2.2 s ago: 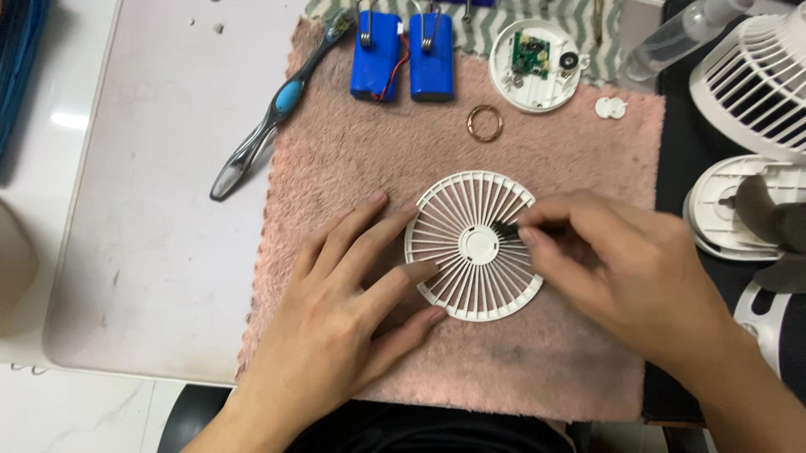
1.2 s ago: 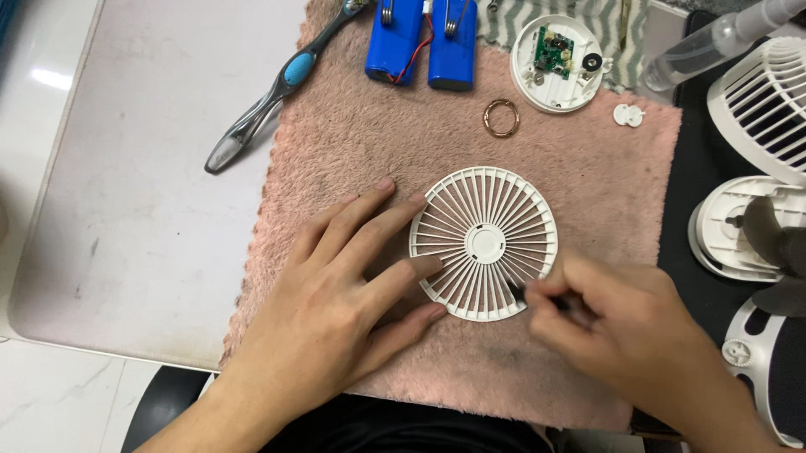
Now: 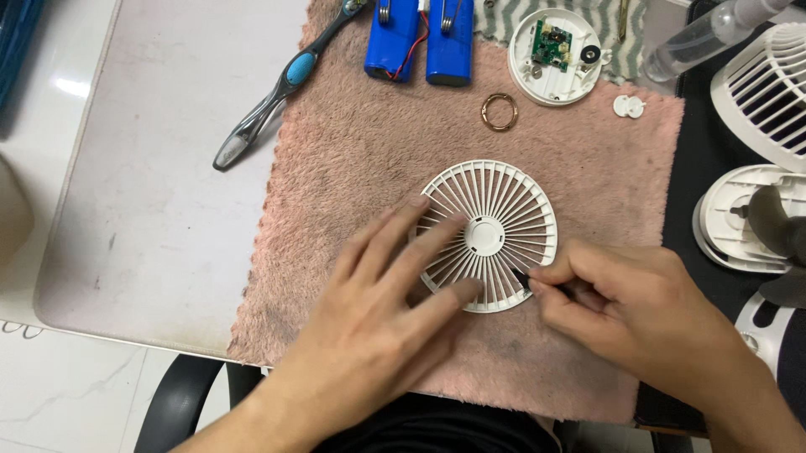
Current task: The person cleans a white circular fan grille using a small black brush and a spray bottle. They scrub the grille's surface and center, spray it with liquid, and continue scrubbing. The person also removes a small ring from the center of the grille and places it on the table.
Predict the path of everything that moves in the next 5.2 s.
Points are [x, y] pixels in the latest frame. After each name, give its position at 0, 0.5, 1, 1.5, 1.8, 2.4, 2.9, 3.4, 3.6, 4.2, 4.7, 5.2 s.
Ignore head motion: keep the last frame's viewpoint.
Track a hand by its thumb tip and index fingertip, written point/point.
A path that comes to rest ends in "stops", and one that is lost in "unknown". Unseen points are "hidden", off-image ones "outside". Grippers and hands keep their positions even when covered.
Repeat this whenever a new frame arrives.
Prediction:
small black brush: [529, 281] [516, 268] [497, 273] [490, 263] [488, 297] [492, 299] [491, 302] [510, 273] [511, 286] [490, 278] [475, 309] [476, 311]
left hand: [458, 327]/[474, 284] [481, 320]/[468, 199] [473, 312]/[467, 207] [472, 312]/[462, 203] [471, 313]/[463, 211] [473, 314]/[462, 213] [474, 310]/[475, 264] [484, 308]/[494, 290] [484, 312]/[484, 302] [456, 319]/[454, 309] [465, 342]/[461, 298] [472, 340]/[448, 291]
right hand: [542, 295]/[544, 291] [540, 275]/[517, 262] [508, 273]/[495, 254] [512, 267]/[495, 256] [518, 298]/[499, 282] [516, 317]/[494, 297] [510, 311]/[498, 301] [526, 283]/[510, 265] [524, 294]/[508, 280] [505, 294]/[500, 288] [490, 318]/[474, 301] [487, 314]/[476, 302]

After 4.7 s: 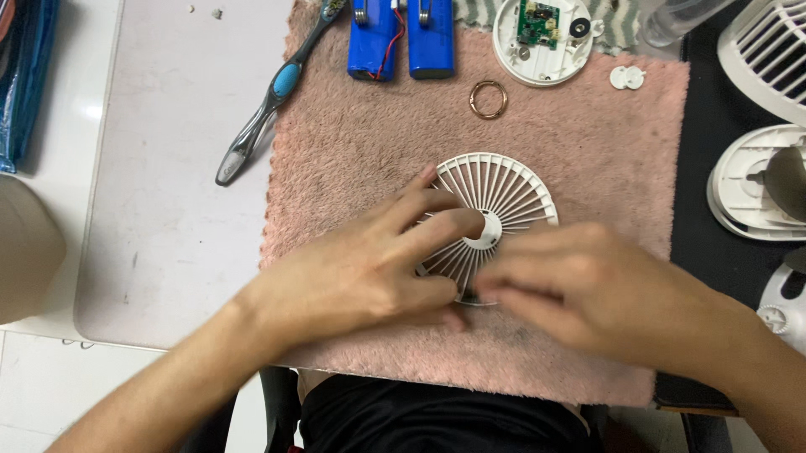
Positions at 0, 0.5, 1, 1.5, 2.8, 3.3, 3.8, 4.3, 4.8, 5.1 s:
white circular fan grille: [482, 229] [483, 229] [480, 229] [480, 229] [505, 228] [506, 228] [508, 228] [462, 226] [456, 229] [455, 229]
small black brush: [472, 294] [473, 297] [476, 266] [489, 253] [494, 300] [522, 285] [534, 245] [463, 242] [453, 255] [453, 263]
left hand: [463, 328]/[457, 286] [470, 325]/[443, 280] [493, 308]/[428, 290] [485, 305]/[442, 266] [525, 300]/[458, 241] [531, 302]/[464, 248] [531, 305]/[464, 249] [446, 305]/[420, 224] [490, 325]/[410, 226] [484, 308]/[412, 232]
right hand: [488, 303]/[471, 287] [484, 299]/[473, 288] [498, 283]/[475, 260] [502, 263]/[492, 239] [509, 309]/[499, 301] [530, 286]/[528, 283] [543, 248]/[539, 228] [473, 252]/[472, 235] [463, 271]/[459, 255] [468, 279]/[460, 258]

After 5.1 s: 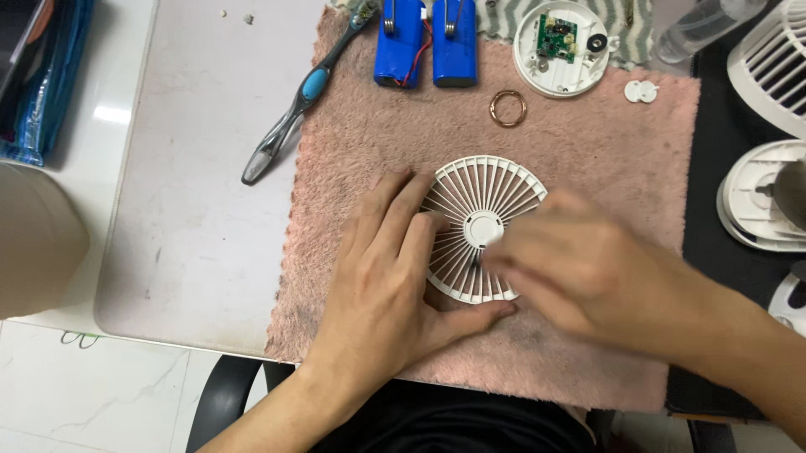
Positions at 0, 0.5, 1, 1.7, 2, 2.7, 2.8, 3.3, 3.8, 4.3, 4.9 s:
white circular fan grille: [484, 229] [486, 230] [489, 229] [500, 231] [504, 235] [502, 239] [502, 238] [504, 237] [500, 241] stops
small black brush: [479, 263] [494, 278] [509, 287] [513, 258] [514, 258] [511, 247] [519, 282] [521, 302] [512, 279] [495, 280] [498, 294]
left hand: [511, 307]/[440, 231] [506, 314]/[441, 229] [514, 311]/[442, 231] [482, 322]/[460, 221] [473, 318]/[464, 210] [537, 340]/[481, 204] [544, 330]/[479, 209] [531, 322]/[482, 218] [506, 339]/[493, 217] [466, 329]/[492, 220] [501, 338]/[497, 221]
right hand: [493, 279]/[486, 258] [516, 290]/[502, 284] [518, 297]/[510, 286] [532, 274]/[515, 269] [534, 270]/[517, 253] [520, 255]/[510, 238] [530, 288]/[519, 282] [532, 305]/[523, 298] [537, 293]/[509, 277] [511, 293]/[496, 282] [507, 305]/[502, 302]

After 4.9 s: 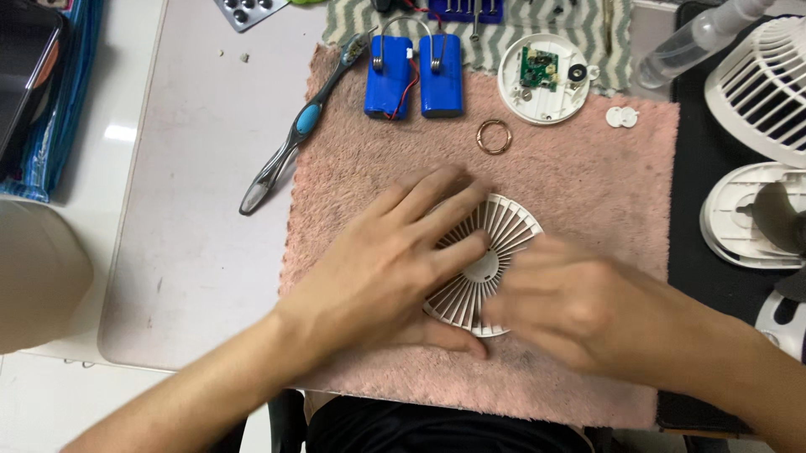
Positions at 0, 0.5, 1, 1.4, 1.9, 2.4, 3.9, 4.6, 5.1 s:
small black brush: [484, 316] [480, 332] [484, 324] [493, 326] [482, 304] [485, 287] [483, 331] [497, 323] [483, 312]
left hand: [488, 359]/[481, 245] [497, 356]/[475, 232] [487, 348]/[476, 235] [474, 353]/[480, 236] [443, 349]/[498, 241] [519, 353]/[492, 242] [476, 352]/[502, 260] [464, 364]/[522, 222] [476, 367]/[519, 207]
right hand: [493, 327]/[489, 323] [496, 340]/[482, 328] [502, 338]/[489, 322] [504, 338]/[489, 323] [495, 317]/[483, 305] [499, 298]/[492, 280] [499, 345]/[483, 329] [510, 337]/[495, 318] [495, 325]/[482, 312]

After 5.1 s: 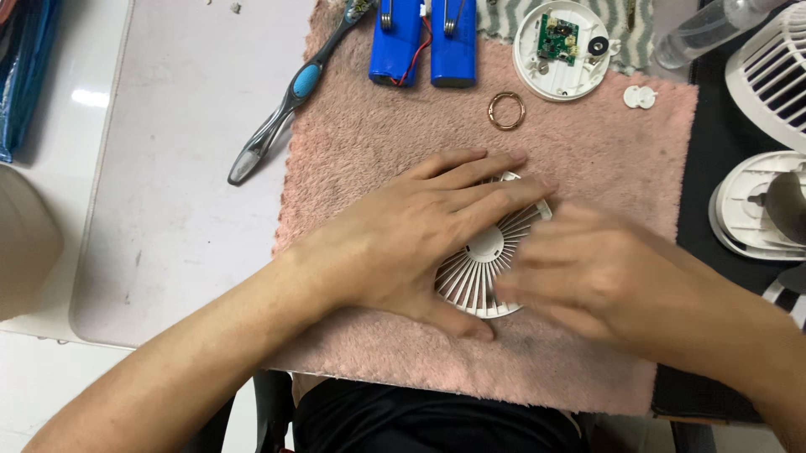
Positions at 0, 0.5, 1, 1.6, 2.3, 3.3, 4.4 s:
white circular fan grille: [485, 244] [486, 241] [488, 238] [497, 245] [542, 306] [527, 278] [506, 293]
small black brush: [496, 294] [494, 264] [501, 263] [580, 282] [659, 309] [542, 272] [648, 251]
left hand: [486, 351]/[543, 185] [487, 336]/[544, 169] [471, 341]/[546, 173] [472, 341]/[559, 186] [526, 396]/[580, 203] [515, 374]/[536, 174] [484, 382]/[440, 135]
right hand: [509, 308]/[495, 294] [517, 276]/[502, 262] [519, 269]/[511, 261] [559, 301]/[557, 282] [639, 320]/[639, 294] [546, 283]/[539, 271] [797, 41]/outside

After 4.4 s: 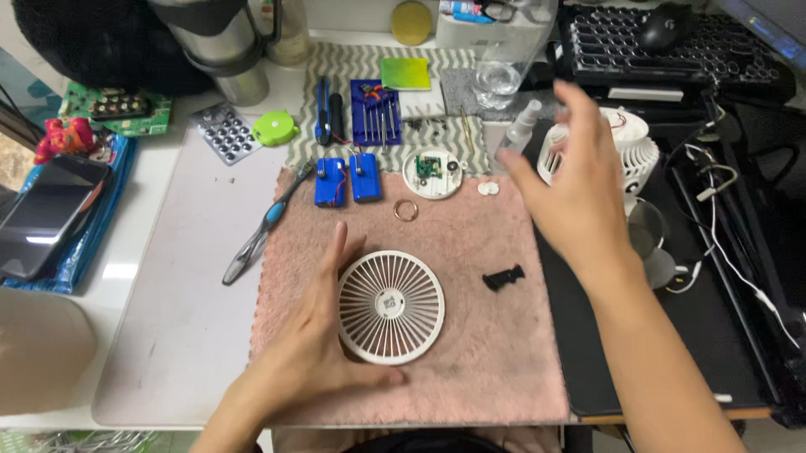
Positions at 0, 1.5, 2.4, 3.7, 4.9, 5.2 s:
white circular fan grille: [390, 306] [407, 295] [407, 295] [389, 291] [370, 292] [373, 291]
small black brush: [504, 277] [504, 277] [504, 277] [493, 284] [372, 288] [370, 291]
clear spray bottle: [518, 136] [497, 290] [586, 232] [510, 141] stops
left hand: [403, 387]/[338, 225] [428, 357]/[335, 256] [405, 360]/[352, 242] [408, 362]/[354, 268] [382, 348]/[343, 301] [383, 347]/[344, 299]
right hand: [501, 155]/[557, 88] [465, 301]/[463, 251] [552, 240]/[583, 168] [505, 288]/[513, 280] [383, 300]/[389, 295] [381, 308]/[383, 298]

